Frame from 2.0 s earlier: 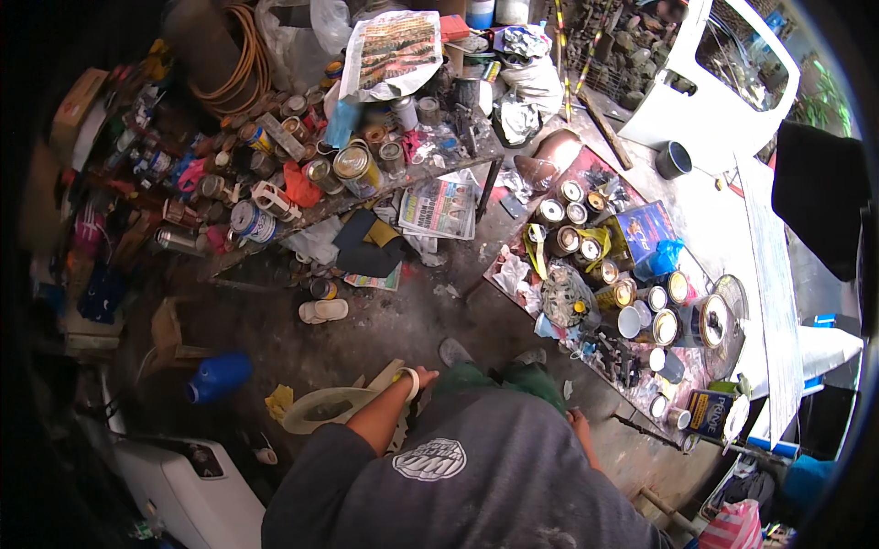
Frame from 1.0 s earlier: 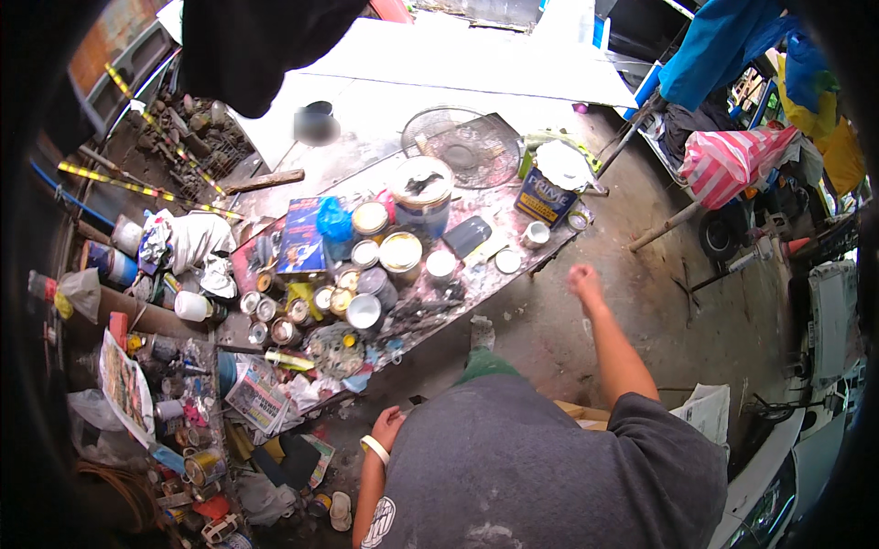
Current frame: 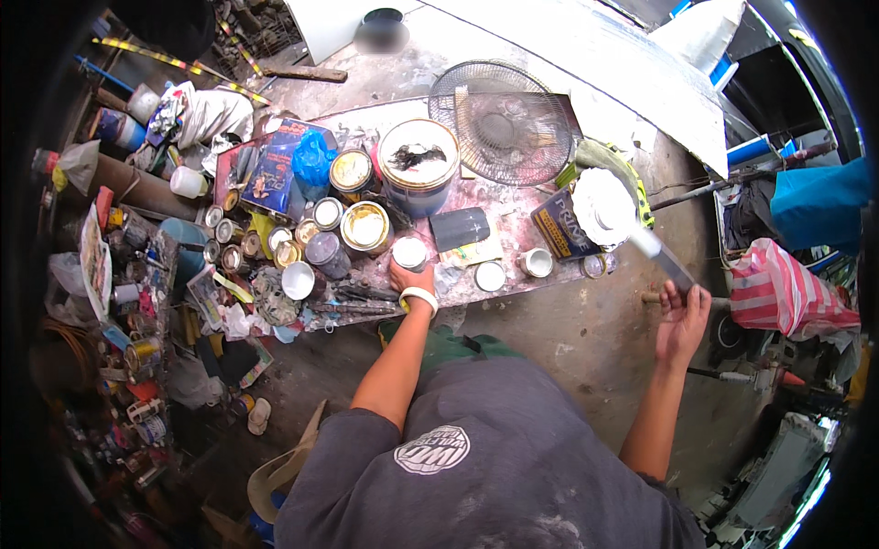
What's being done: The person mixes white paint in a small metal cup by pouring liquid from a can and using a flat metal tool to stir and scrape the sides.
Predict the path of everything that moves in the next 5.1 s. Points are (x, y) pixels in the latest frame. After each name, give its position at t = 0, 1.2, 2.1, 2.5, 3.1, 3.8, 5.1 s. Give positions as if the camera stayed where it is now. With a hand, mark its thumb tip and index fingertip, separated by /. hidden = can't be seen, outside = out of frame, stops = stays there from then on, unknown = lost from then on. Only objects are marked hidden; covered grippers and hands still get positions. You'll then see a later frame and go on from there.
small can of white paint: (409, 254) (405, 300) (241, 319) (233, 314) (233, 316) (248, 297) (247, 302)
flat metal spatula: (662, 257) (513, 303) (208, 332) (199, 329) (253, 318) (255, 299) (258, 298)
left hand: (429, 265)/(390, 257) (426, 303)/(387, 280) (292, 326)/(255, 294) (281, 318)/(248, 285) (277, 317)/(253, 288) (291, 306)/(264, 271) (286, 313)/(260, 277)
right hand: (695, 286)/(691, 282) (582, 273)/(574, 274) (341, 308)/(344, 300) (295, 319)/(298, 306) (328, 302)/(330, 299) (370, 287)/(371, 286) (357, 292)/(360, 286)

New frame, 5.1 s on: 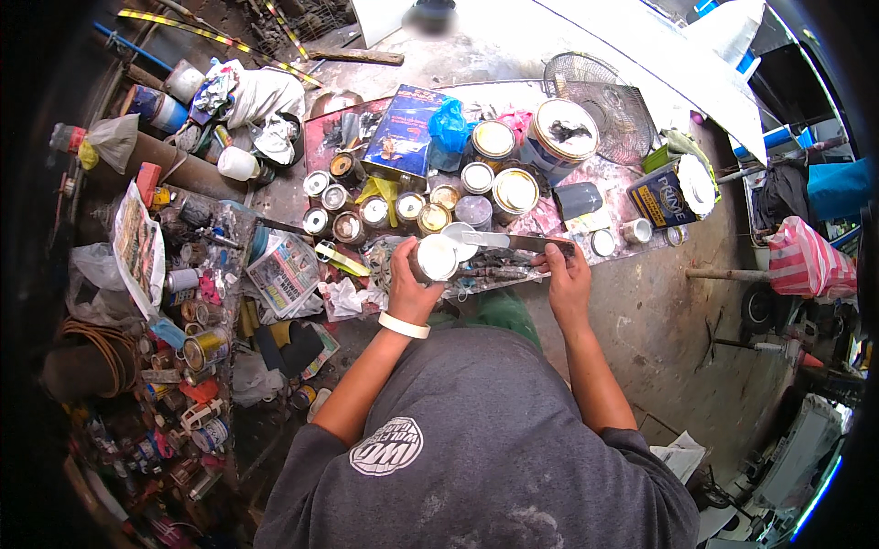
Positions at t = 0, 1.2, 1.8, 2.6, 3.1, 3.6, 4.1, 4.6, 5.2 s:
left hand: (438, 279)/(414, 240) (447, 276)/(436, 242) (451, 278)/(424, 239) (442, 279)/(414, 241) (439, 277)/(408, 241) (436, 275)/(407, 238) (446, 264)/(419, 227) (445, 266)/(437, 232) (446, 270)/(420, 232)
right hand: (551, 246)/(545, 243) (529, 260)/(524, 254) (551, 251)/(543, 250) (538, 257)/(536, 250) (530, 259)/(530, 250) (541, 248)/(534, 251) (549, 252)/(542, 248) (532, 248)/(526, 247) (556, 243)/(548, 244)

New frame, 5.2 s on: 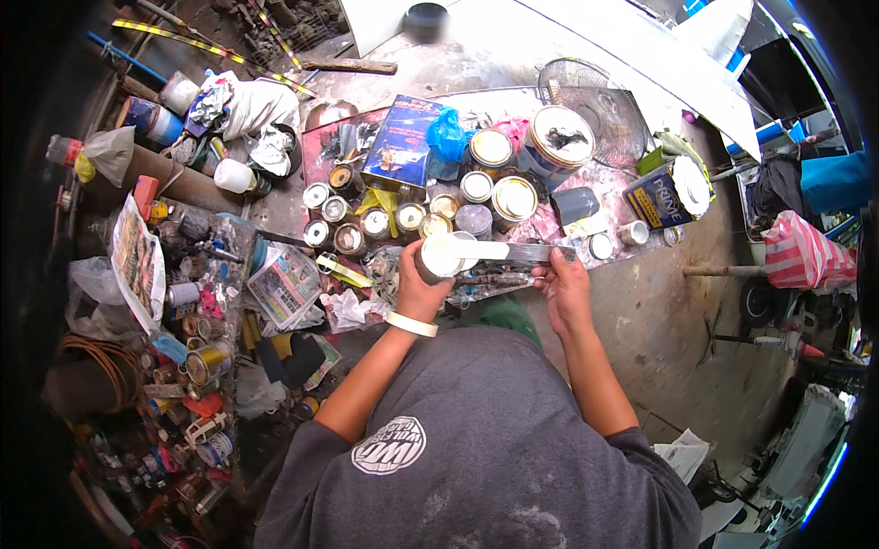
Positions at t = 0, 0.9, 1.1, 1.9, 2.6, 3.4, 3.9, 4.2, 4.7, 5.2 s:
flat metal spatula: (510, 251) (503, 254) (503, 254) (508, 252) (517, 266) (511, 263) (524, 250) (508, 253) (496, 259) (493, 258)
right hand: (556, 249)/(549, 251) (533, 259)/(530, 253) (533, 260)/(529, 253) (540, 252)/(535, 252) (542, 273)/(540, 263) (549, 259)/(540, 259) (564, 252)/(557, 251) (536, 259)/(533, 254) (511, 267)/(514, 257) (509, 268)/(512, 257)

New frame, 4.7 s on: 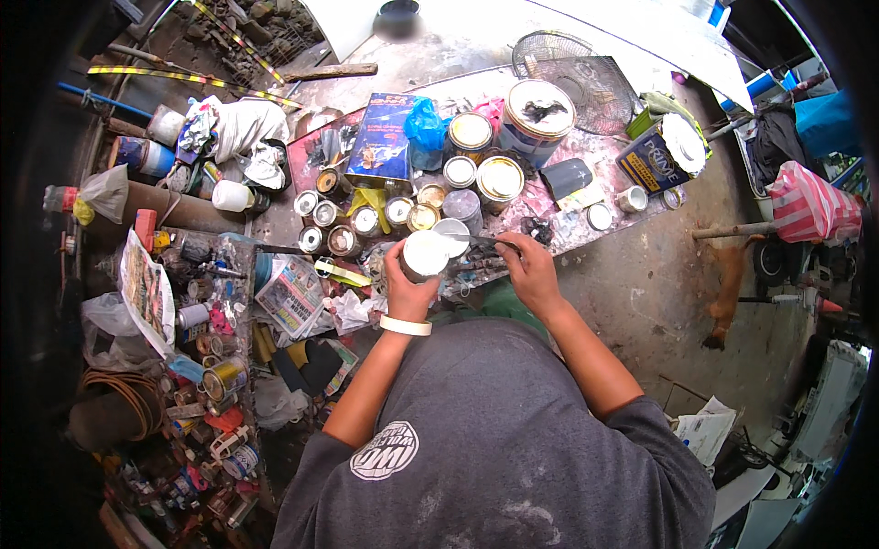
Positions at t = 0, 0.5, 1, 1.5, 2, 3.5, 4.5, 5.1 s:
small can of white paint: (423, 255) (422, 256) (421, 255) (426, 252) (440, 253) (425, 255) (423, 253) (443, 250)
flat metal spatula: (483, 242) (480, 241) (486, 235) (499, 241) (494, 245) (488, 234) (503, 242) (493, 246)
left hand: (436, 274)/(404, 244) (435, 274)/(403, 244) (434, 276)/(401, 243) (435, 270)/(405, 239) (443, 266)/(420, 231) (434, 273)/(404, 243) (433, 271)/(403, 241) (444, 264)/(420, 228)
right hand: (500, 248)/(502, 238) (498, 249)/(500, 238) (508, 236)/(506, 232) (544, 236)/(537, 240) (519, 247)/(515, 241) (511, 240)/(510, 235) (542, 239)/(535, 241) (511, 250)/(509, 241)

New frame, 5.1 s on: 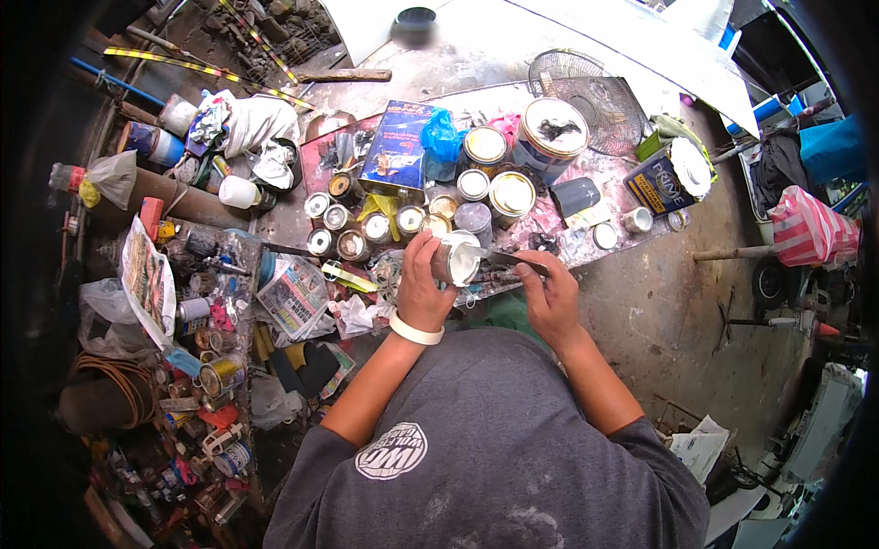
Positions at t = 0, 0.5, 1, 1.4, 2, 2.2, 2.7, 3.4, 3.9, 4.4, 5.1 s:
small can of white paint: (456, 261) (449, 263) (439, 262) (438, 263) (432, 265) (433, 263) (442, 262) (453, 267) (440, 261) (431, 263) (430, 265)
flat metal spatula: (507, 259) (507, 258) (516, 243) (502, 246) (485, 258) (501, 250) (520, 255) (502, 262) (511, 244) (500, 247) (495, 247)
left hand: (455, 275)/(436, 238) (453, 280)/(430, 243) (448, 282)/(420, 249) (445, 284)/(417, 251) (441, 286)/(412, 252) (441, 285)/(412, 251) (447, 279)/(420, 245) (452, 282)/(438, 245) (450, 281)/(420, 249) (441, 283)/(411, 253) (440, 285)/(409, 253)
right hand: (524, 265)/(522, 256) (534, 250)/(527, 253) (559, 239)/(553, 240) (533, 248)/(529, 242) (501, 267)/(501, 256) (525, 250)/(522, 249) (559, 248)/(552, 249) (530, 253)/(525, 255) (555, 241)/(548, 242) (532, 247)/(528, 244) (516, 250)/(514, 247)

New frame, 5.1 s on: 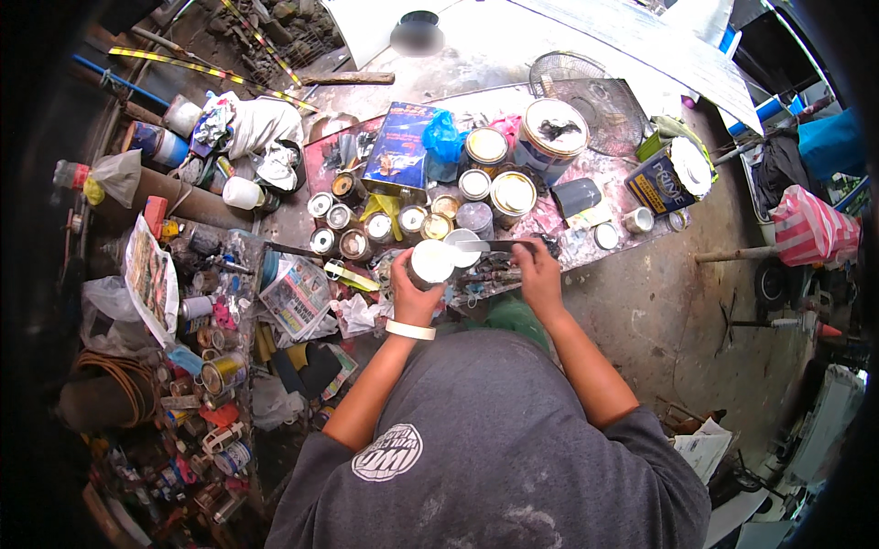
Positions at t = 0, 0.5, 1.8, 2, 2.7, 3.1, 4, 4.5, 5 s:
small can of white paint: (431, 264) (437, 262) (439, 265) (439, 264) (433, 263) (432, 261) (436, 275) (491, 268) (542, 241)
flat metal spatula: (496, 246) (514, 254) (513, 246) (514, 245) (491, 254) (489, 255) (474, 237) (477, 237) hidden
left hand: (442, 283)/(410, 251) (444, 278)/(417, 246) (449, 283)/(420, 251) (446, 283)/(417, 251) (443, 282)/(411, 250) (444, 280)/(411, 249) (463, 300)/(418, 252) (521, 295)/(470, 238) (554, 260)/(528, 226)
right hand: (516, 249)/(515, 246) (560, 249)/(553, 251) (557, 242)/(552, 242) (552, 243)/(547, 242) (509, 264)/(511, 254) (505, 264)/(508, 255) (477, 234)/(481, 235) (476, 242)/(479, 231) (592, 285)/(589, 279)

